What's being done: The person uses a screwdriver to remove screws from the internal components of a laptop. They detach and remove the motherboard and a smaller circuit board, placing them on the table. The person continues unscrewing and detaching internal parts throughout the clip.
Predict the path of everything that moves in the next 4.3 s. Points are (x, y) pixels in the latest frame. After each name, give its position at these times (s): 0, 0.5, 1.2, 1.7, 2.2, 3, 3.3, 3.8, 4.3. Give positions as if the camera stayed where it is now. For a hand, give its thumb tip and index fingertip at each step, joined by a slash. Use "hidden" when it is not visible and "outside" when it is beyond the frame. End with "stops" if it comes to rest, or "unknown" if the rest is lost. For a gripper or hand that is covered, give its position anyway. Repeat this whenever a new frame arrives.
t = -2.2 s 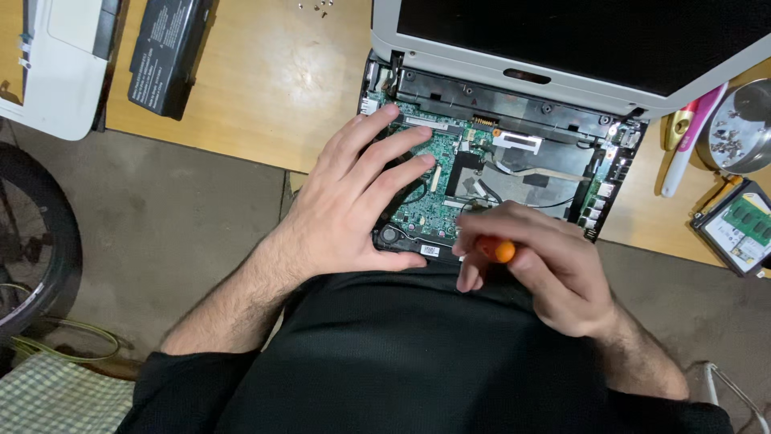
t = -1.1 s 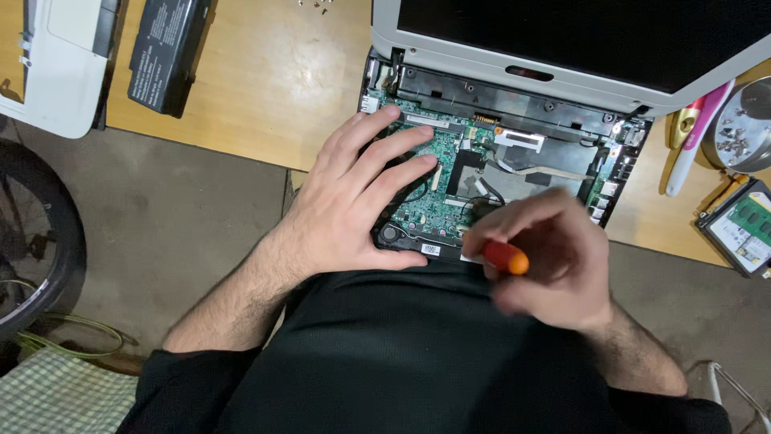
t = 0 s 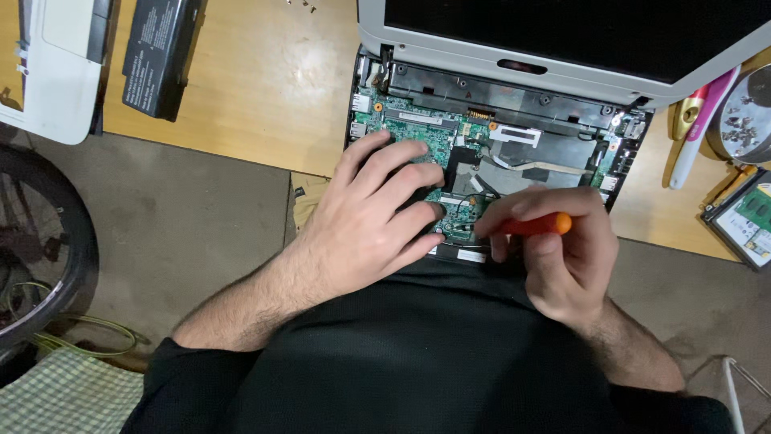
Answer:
orange-handled screwdriver: (530, 224) (548, 231) (547, 250) (546, 242) (444, 238) (416, 235) (387, 232) (389, 236) (389, 228)
small silver screw: (471, 236) (459, 227) hidden hidden hidden hidden hidden hidden hidden
left hand: (445, 235)/(429, 214) (456, 226)/(435, 223) (301, 20)/(282, 29) (353, 174)/(333, 143) (387, 255)/(359, 130) (387, 247)/(365, 134) (388, 246)/(366, 135) (392, 233)/(365, 136) (373, 209)/(365, 134)
right hand: (545, 239)/(529, 217) (577, 247)/(547, 220) (497, 258)/(521, 243) (561, 250)/(542, 236) (418, 257)/(426, 230) (387, 259)/(385, 212) (384, 255)/(395, 236) (382, 256)/(377, 237) (406, 225)/(364, 193)

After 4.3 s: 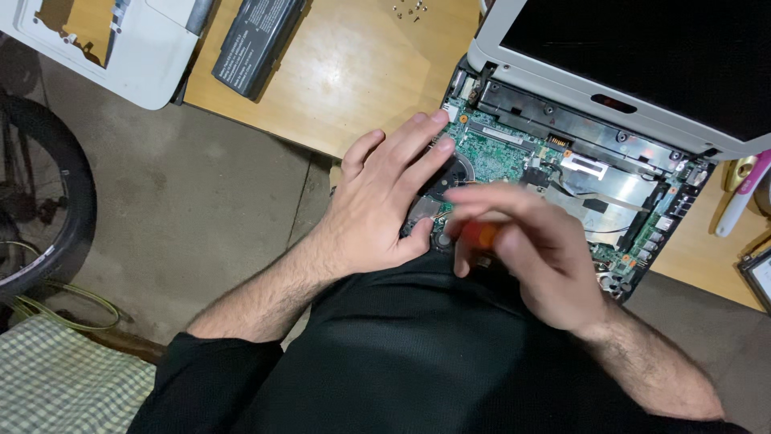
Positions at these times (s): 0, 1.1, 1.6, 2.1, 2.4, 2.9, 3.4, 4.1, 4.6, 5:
orange-handled screwdriver: (479, 234) (483, 226) (491, 217) (510, 214) (531, 217) (602, 292) (597, 259) (575, 220) (555, 235) (551, 244)
left hand: (436, 215)/(448, 143) (429, 224)/(448, 149) (428, 224)/(442, 162) (437, 223)/(435, 208) (446, 217)/(438, 208) (404, 40)/(376, 56) (442, 207)/(431, 175) (444, 243)/(435, 186) (443, 240)/(433, 183) (444, 248)/(424, 184)
right hand: (503, 233)/(454, 198) (489, 238)/(475, 214) (506, 231)/(482, 205) (548, 225)/(520, 202) (576, 232)/(548, 206) (634, 278)/(606, 276) (553, 260)/(596, 260) (547, 230)/(556, 214) (551, 249)/(559, 225) (543, 256)/(559, 221)

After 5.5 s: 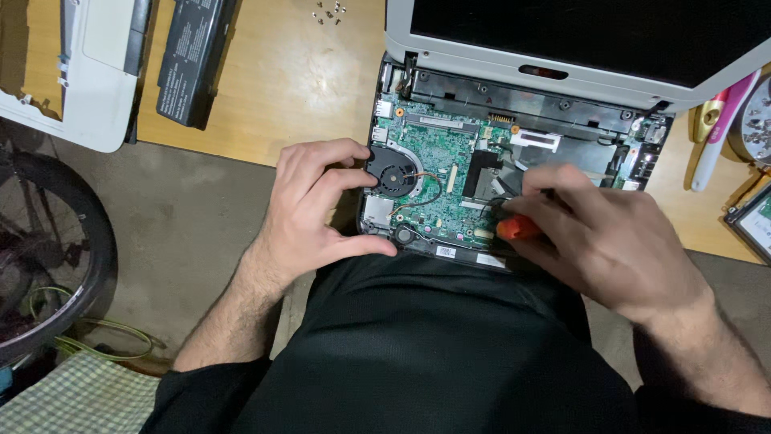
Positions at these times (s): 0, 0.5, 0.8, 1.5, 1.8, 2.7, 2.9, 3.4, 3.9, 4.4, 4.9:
orange-handled screwdriver: (517, 228) (521, 230) (521, 227) (531, 225) (534, 229) (530, 232) stops
left hand: (400, 258)/(370, 181) (400, 254)/(372, 187) (401, 241)/(377, 188) (402, 237)/(385, 193) (401, 231)/(386, 198) (404, 235)/(390, 204) (401, 238)/(389, 200) (392, 209)/(378, 155) (372, 103)/(373, 48) stops

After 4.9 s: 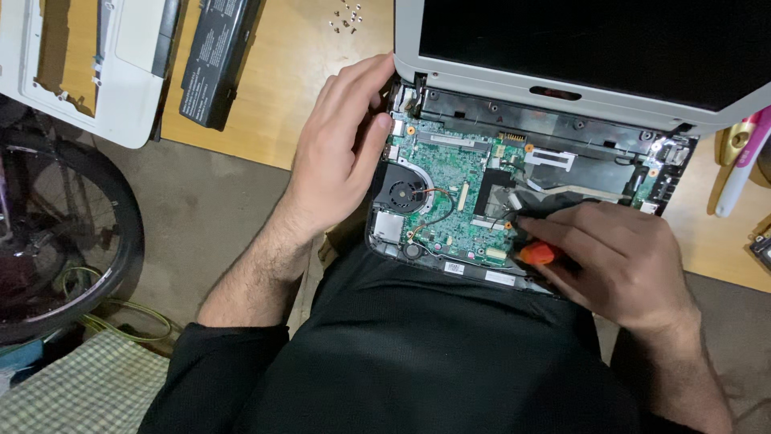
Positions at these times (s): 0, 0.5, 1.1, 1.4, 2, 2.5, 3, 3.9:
orange-handled screwdriver: (537, 253) (531, 249) (535, 251) (536, 255) (534, 255) (544, 258) (584, 291) (543, 269)
left hand: (382, 113)/(390, 60) (384, 148)/(385, 65) (402, 191)/(389, 156) (401, 237)/(389, 212) (398, 246)/(394, 207) (399, 237)/(394, 206) (396, 243)/(390, 209) (404, 241)/(398, 209)
right hand: (526, 253)/(525, 224) (521, 246)/(528, 227) (520, 244)/(530, 223) (523, 243)/(528, 221) (526, 246)/(527, 225) (529, 259)/(538, 234) (535, 266)/(557, 243) (515, 252)/(525, 226)

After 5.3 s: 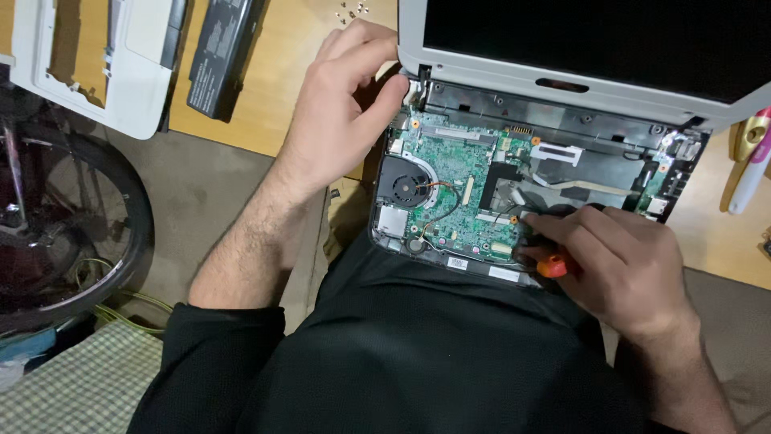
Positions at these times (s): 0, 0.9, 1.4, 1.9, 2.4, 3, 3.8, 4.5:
orange-handled screwdriver: (553, 266) (552, 274) (542, 261) (547, 263) (545, 259) (554, 259) (544, 253) (557, 215)
left hand: (400, 78)/(417, 55) (385, 68)/(398, 34) (381, 140)/(381, 134) (380, 142)/(379, 136) (411, 247)/(405, 196) (421, 249)/(411, 210) stops
right hand: (525, 250)/(539, 222) (524, 248)/(538, 224) (539, 252)/(528, 216) (535, 254)/(530, 222) (523, 241)/(539, 229) (525, 258)/(530, 222) (528, 249)/(527, 220) (548, 220)/(564, 197)

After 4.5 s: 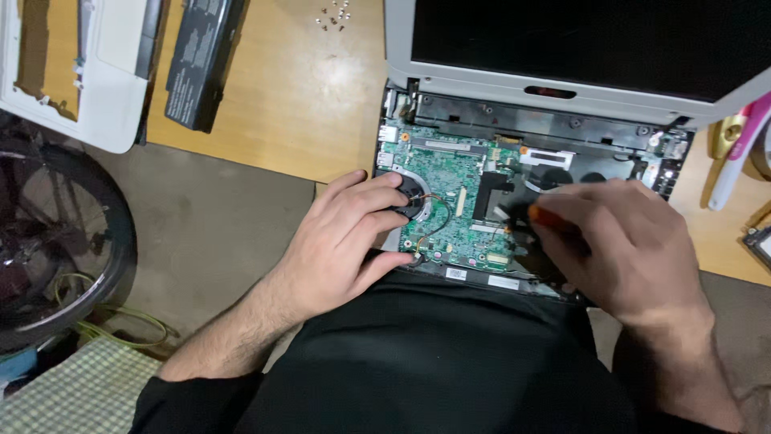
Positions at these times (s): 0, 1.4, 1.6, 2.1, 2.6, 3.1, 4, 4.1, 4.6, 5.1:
orange-handled screwdriver: (548, 218) (585, 256) (575, 257) (568, 251) (562, 257) (637, 225) (621, 232) (626, 233) (606, 239) (616, 242)
right hand: (539, 222)/(554, 201) (543, 233)/(568, 235) (557, 239)/(507, 204) (555, 242)/(533, 234) (537, 257)/(543, 238) (607, 237)/(614, 215) (562, 250)/(588, 221) (565, 253)/(593, 220) (555, 257)/(586, 231) (558, 264)/(596, 229)

